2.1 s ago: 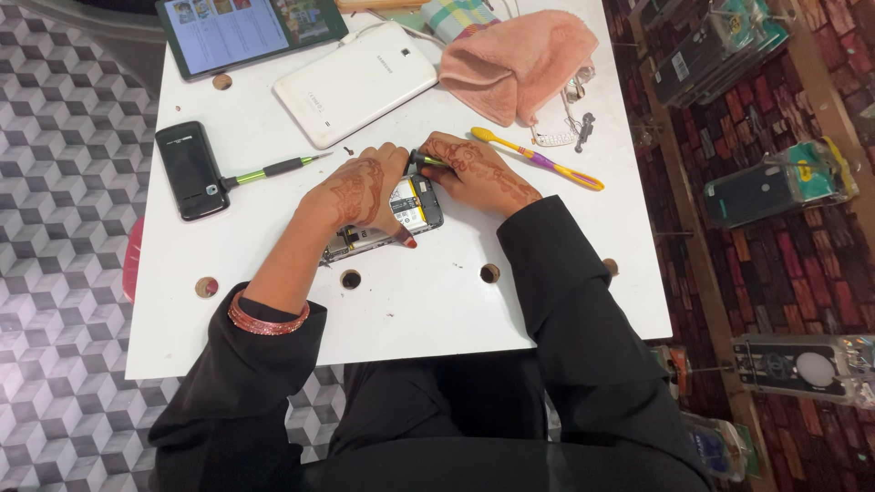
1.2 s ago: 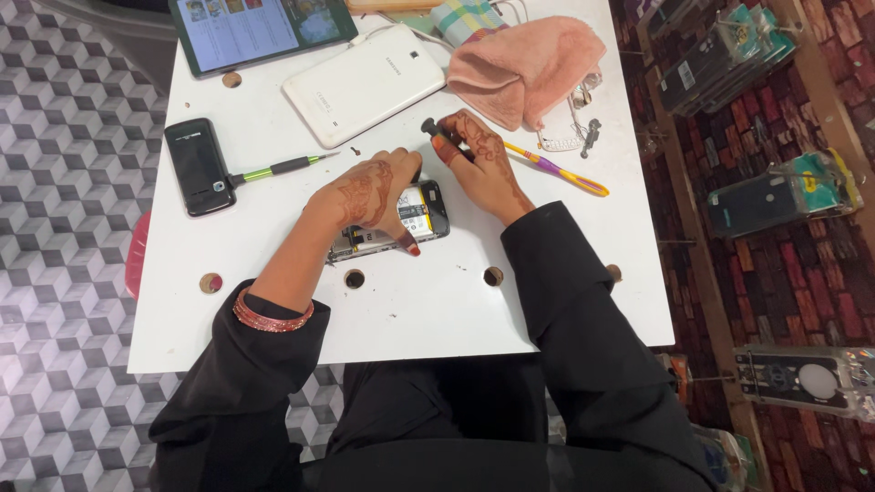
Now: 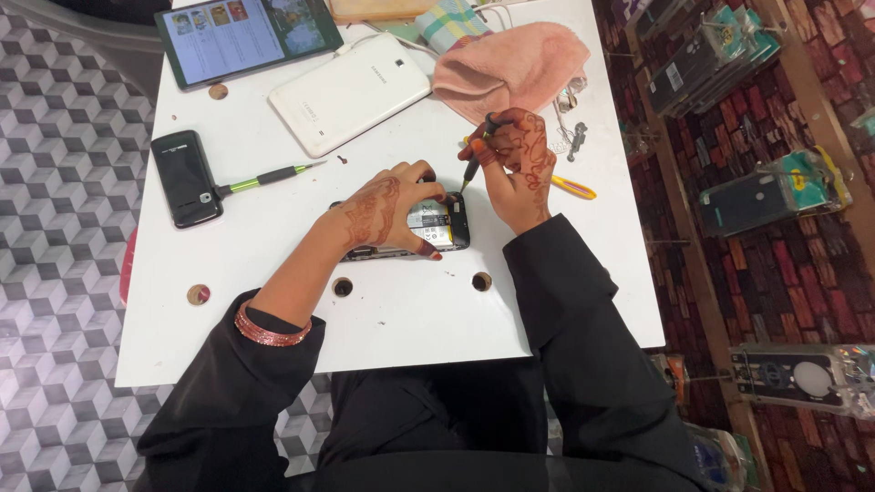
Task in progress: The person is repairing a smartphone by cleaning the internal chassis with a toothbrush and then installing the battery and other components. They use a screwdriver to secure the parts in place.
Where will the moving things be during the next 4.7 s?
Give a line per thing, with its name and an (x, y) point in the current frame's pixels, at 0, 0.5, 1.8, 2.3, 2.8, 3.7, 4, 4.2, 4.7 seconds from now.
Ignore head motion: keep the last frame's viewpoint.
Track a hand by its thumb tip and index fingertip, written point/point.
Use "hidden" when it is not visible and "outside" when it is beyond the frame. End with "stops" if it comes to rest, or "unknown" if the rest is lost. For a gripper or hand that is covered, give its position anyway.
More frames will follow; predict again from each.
right hand: (477, 142)/(496, 123) (477, 142)/(494, 123) (470, 156)/(490, 147) (470, 154)/(496, 141) (465, 154)/(499, 138) (471, 150)/(490, 136) (475, 147)/(504, 132) (474, 142)/(486, 131) (478, 140)/(494, 131)

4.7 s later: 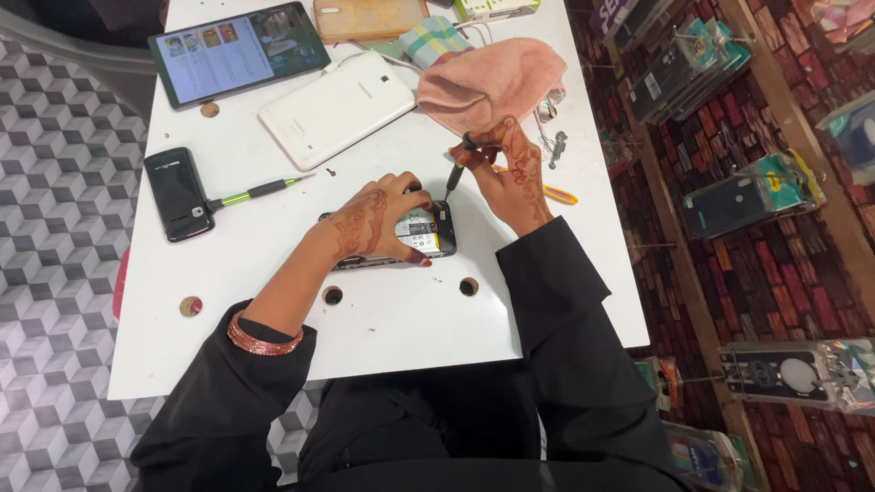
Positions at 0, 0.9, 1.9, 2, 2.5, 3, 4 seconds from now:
right hand: (460, 152)/(476, 142) (448, 171)/(481, 148) (451, 159)/(476, 141) (447, 166)/(479, 141) (440, 169)/(467, 133) (451, 159)/(472, 136) (477, 136)/(492, 116)

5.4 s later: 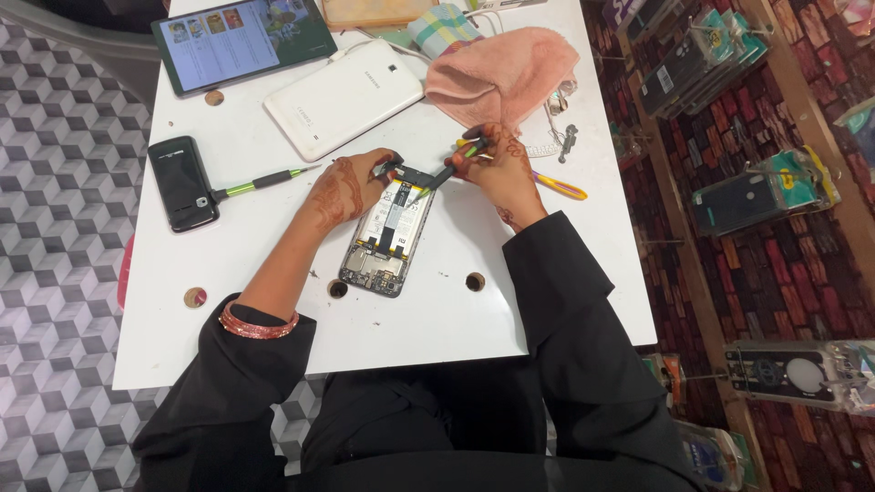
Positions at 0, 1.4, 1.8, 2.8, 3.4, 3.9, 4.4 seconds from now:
green and black precision screwdriver: (447, 171) (431, 226) (429, 227) (417, 224) (421, 209) (412, 203) (409, 214)
left hand: (389, 177)/(396, 159) (390, 202)/(396, 162) (388, 203)/(393, 164) (392, 202)/(397, 162) (392, 200)/(397, 164) (391, 196)/(397, 162) (377, 254)/(378, 232)
right hand: (456, 158)/(464, 135) (426, 241)/(443, 225) (416, 245)/(425, 227) (429, 234)/(415, 219) (430, 212)/(421, 168) (418, 195)/(413, 163) (420, 190)/(411, 171)

